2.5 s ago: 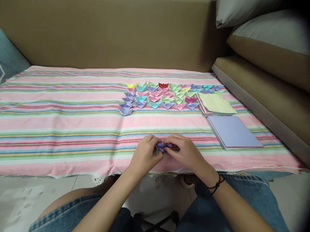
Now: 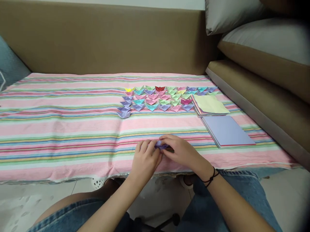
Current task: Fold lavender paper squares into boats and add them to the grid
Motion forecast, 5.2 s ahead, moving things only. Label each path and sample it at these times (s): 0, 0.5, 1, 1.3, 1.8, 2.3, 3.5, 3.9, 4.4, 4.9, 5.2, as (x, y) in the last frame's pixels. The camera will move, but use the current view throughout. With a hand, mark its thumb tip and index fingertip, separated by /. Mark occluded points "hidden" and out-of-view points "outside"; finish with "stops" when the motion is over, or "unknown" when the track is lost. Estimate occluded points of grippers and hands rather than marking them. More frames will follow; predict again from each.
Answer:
left hand: (160, 152)/(159, 152) (158, 154)/(159, 150) (158, 155)/(161, 152) (159, 155)/(161, 150) (159, 156)/(161, 148) (159, 157)/(161, 148) (159, 158)/(160, 151) (157, 156)/(161, 152) (156, 156)/(160, 151) (156, 157)/(161, 151) (141, 147)/(146, 139)
right hand: (164, 149)/(159, 148) (164, 146)/(161, 150) (164, 145)/(160, 149) (165, 144)/(162, 148) (164, 145)/(157, 146) (168, 146)/(164, 146) (164, 146)/(158, 149) (161, 145)/(158, 149) (161, 145)/(157, 146) (162, 144)/(159, 144) (162, 143)/(159, 141)

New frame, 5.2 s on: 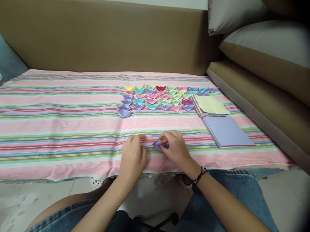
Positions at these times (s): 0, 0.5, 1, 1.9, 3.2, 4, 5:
left hand: (142, 146)/(147, 139) (157, 146)/(156, 137) (160, 148)/(161, 149) (155, 150)/(159, 145) (154, 147)/(159, 148) (153, 148)/(160, 143) (161, 143)/(159, 141)
right hand: (163, 143)/(160, 141) (163, 143)/(164, 140) (164, 147)/(159, 140) (164, 145)/(157, 142) (164, 146)/(161, 145) (162, 147)/(159, 144) (163, 139)/(172, 132)

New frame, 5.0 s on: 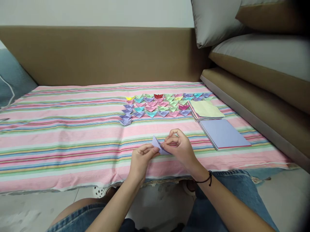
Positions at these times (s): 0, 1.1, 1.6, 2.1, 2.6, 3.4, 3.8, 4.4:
lavender paper boat: (159, 146) (156, 143) (155, 142) (156, 144) (160, 151) (156, 150) (159, 152) (159, 153)
left hand: (160, 148)/(159, 146) (157, 146)/(153, 145) (155, 145)/(145, 143) (153, 146)/(148, 138) (159, 154)/(157, 153) (158, 156)/(160, 149) (159, 157)/(160, 148) (160, 151)/(161, 150)
right hand: (162, 144)/(170, 137) (158, 148)/(168, 135) (158, 145)/(171, 134) (161, 146)/(167, 138) (165, 152)/(162, 148) (161, 151)/(158, 154) (164, 153)/(159, 144) (165, 149)/(163, 151)

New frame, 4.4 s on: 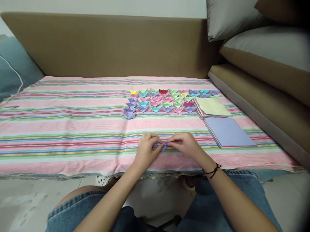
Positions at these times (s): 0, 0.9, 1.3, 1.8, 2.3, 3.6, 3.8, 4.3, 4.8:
lavender paper boat: (162, 146) (152, 123) (142, 116) (142, 116) (142, 116) (141, 113) stops
pale yellow paper sheet: (213, 107) (213, 107) (213, 107) (213, 107) (213, 107) (209, 102) (212, 98) (224, 96) (180, 194)
left hand: (163, 144)/(164, 144) (136, 133)/(138, 133) (137, 139)/(140, 139) (137, 139)/(139, 140) (138, 139)/(140, 140) (149, 133)/(150, 136) (149, 133)/(149, 135) (154, 135)/(152, 123) (163, 168)/(163, 156)
right hand: (168, 143)/(165, 145) (159, 122)/(159, 122) (146, 113)/(146, 114) (147, 113)/(145, 114) (146, 113)/(145, 114) (208, 110)/(207, 110) (209, 101)/(213, 106) (238, 83)/(234, 93) (201, 183)/(188, 162)

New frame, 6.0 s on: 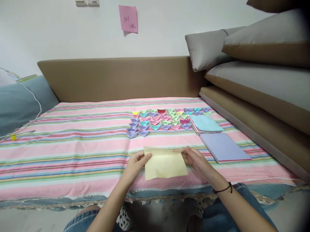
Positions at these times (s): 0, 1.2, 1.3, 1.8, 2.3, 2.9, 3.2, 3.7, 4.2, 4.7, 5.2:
pale yellow paper sheet: (165, 163) (166, 160) (165, 159) (165, 159) (166, 160) (166, 162) (166, 163) (168, 162) (167, 163) (168, 163) (170, 170)
left hand: (153, 155)/(155, 157) (154, 165)/(150, 170) (153, 164)/(151, 164) (166, 182)/(168, 172) (152, 177)/(155, 173) (165, 178)/(167, 169) (164, 172)/(165, 165) (155, 170)/(157, 172) (152, 175)/(156, 165) (154, 168)/(155, 171) (150, 162)/(156, 164)
right hand: (184, 147)/(173, 151) (179, 162)/(184, 167) (179, 161)/(183, 162) (175, 176)/(169, 172) (187, 173)/(183, 173) (180, 170)/(177, 170) (179, 167)/(175, 161) (183, 165)/(184, 145) (180, 175)/(176, 160) (182, 164)/(180, 165) (188, 159)/(182, 163)

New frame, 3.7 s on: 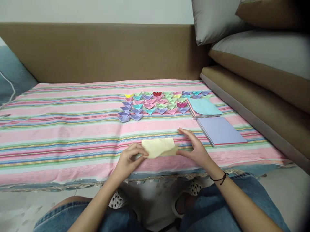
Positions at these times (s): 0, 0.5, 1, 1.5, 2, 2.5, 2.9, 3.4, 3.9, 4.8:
pale yellow paper sheet: (159, 147) (159, 149) (160, 149) (162, 156) (165, 182) (160, 177) (166, 164) (157, 146) (159, 153) (157, 150)
left hand: (146, 156)/(148, 157) (144, 160)/(148, 150) (146, 154)/(147, 156) (140, 147)/(147, 149) (161, 169)/(162, 170) (157, 164)/(155, 169) (149, 160)/(147, 163) (158, 159)/(148, 157) (157, 155)/(153, 143) (164, 174)/(161, 150)
right hand: (176, 150)/(179, 129) (173, 159)/(169, 145) (175, 148)/(173, 150) (182, 143)/(176, 147) (165, 167)/(165, 169) (169, 160)/(171, 164) (182, 141)/(183, 145) (168, 143)/(171, 137) (166, 154)/(166, 135) (166, 156)/(160, 151)

